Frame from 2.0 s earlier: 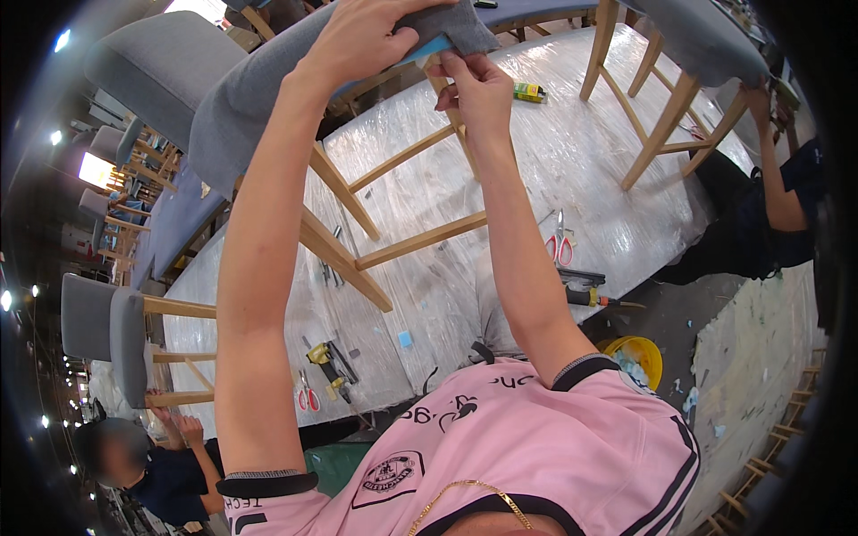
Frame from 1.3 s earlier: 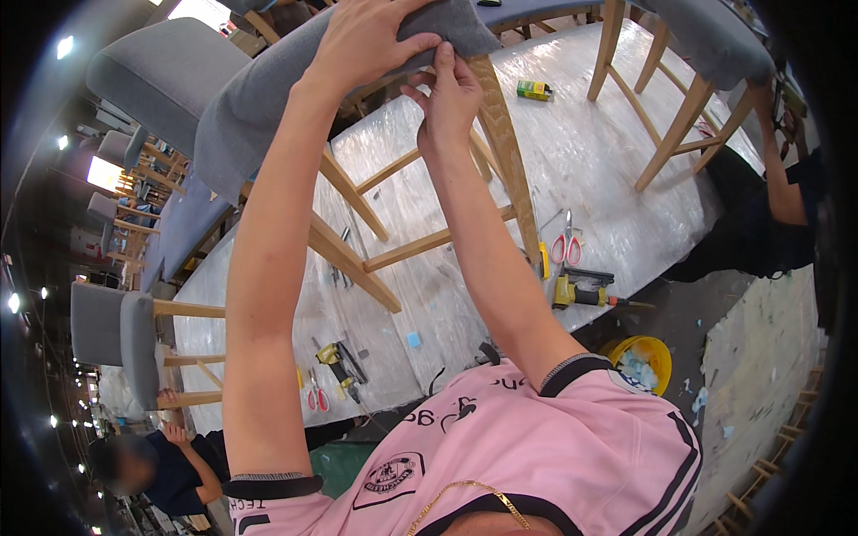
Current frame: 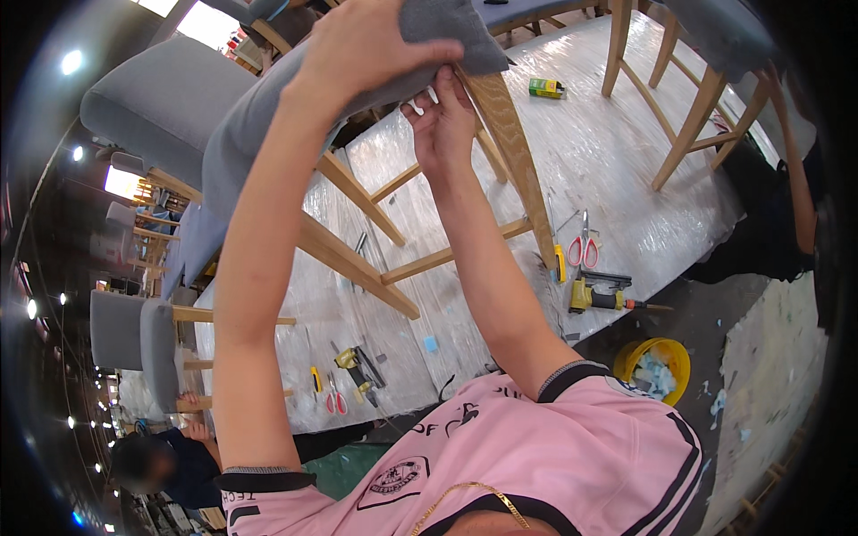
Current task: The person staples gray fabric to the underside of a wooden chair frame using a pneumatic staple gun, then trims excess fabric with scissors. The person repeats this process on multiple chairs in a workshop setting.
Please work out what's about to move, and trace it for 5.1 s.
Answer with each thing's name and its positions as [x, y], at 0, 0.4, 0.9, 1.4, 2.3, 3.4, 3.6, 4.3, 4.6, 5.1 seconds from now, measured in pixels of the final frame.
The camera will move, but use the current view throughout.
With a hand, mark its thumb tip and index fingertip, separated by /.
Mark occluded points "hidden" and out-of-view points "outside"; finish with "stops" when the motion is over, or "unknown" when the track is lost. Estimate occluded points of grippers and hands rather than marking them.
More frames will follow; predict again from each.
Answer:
yellow and black pneumatic staple gun: [598, 293] [598, 293] [598, 293] [598, 293] [598, 293] [580, 186] [495, 180] [426, 170] [443, 175] [524, 163]
left hand: [451, 34]/outside [444, 19]/outside [435, 19]/outside [432, 56]/outside [426, 47]/outside [436, 49]/outside [434, 50]/outside [422, 58]/outside [424, 60]/outside [437, 35]/outside
right hand: [448, 67]/[434, 66] [439, 65]/[428, 66] [445, 69]/[435, 69] [437, 58]/[430, 51] [599, 291]/[595, 303] [561, 170]/[603, 141] [483, 159]/[489, 129] [428, 148]/[444, 136] [429, 150]/[449, 140] [483, 151]/[500, 138]

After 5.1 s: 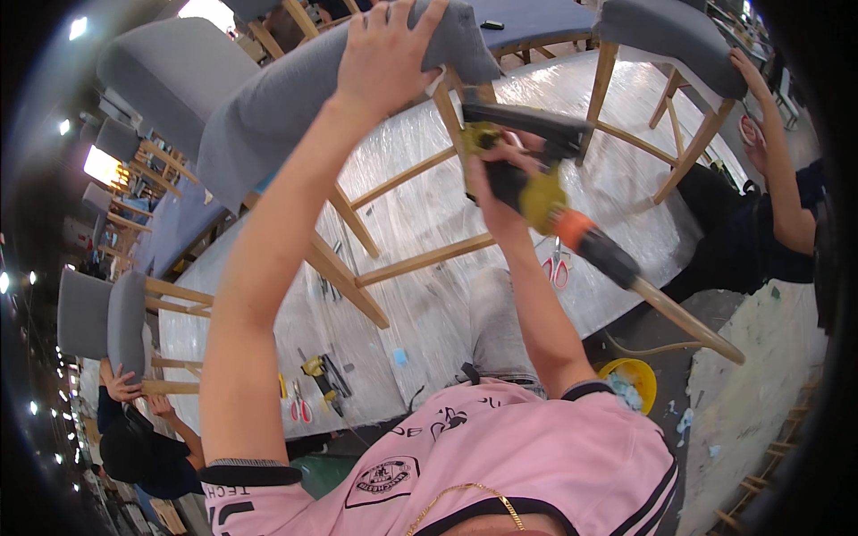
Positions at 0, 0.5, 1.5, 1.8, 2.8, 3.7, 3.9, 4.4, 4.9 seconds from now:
wooden chair with gray fabric seat: [322, 87] [317, 53] [329, 110] [355, 121] [347, 181] [349, 108] [333, 123] [314, 117] [350, 124]
yellow and black pneumatic staple gun: [526, 167] [587, 291] [561, 308] stops
red and white handled scissors: [556, 265] [556, 265] [556, 265] [556, 265] [556, 265] [556, 265] [558, 267] [585, 269] [562, 245]
left hand: [448, 51]/[451, 1] [294, 31]/[284, 33] [312, 48]/[304, 43] [310, 15]/[305, 20] unknown
right hand: [475, 163]/[492, 152] [578, 283]/[578, 283] [480, 84]/[463, 79] [458, 52]/[448, 63] [381, 87]/[393, 81] [533, 232]/[536, 231] [550, 269]/[559, 268] [581, 267]/[595, 266] [581, 250]/[580, 248]

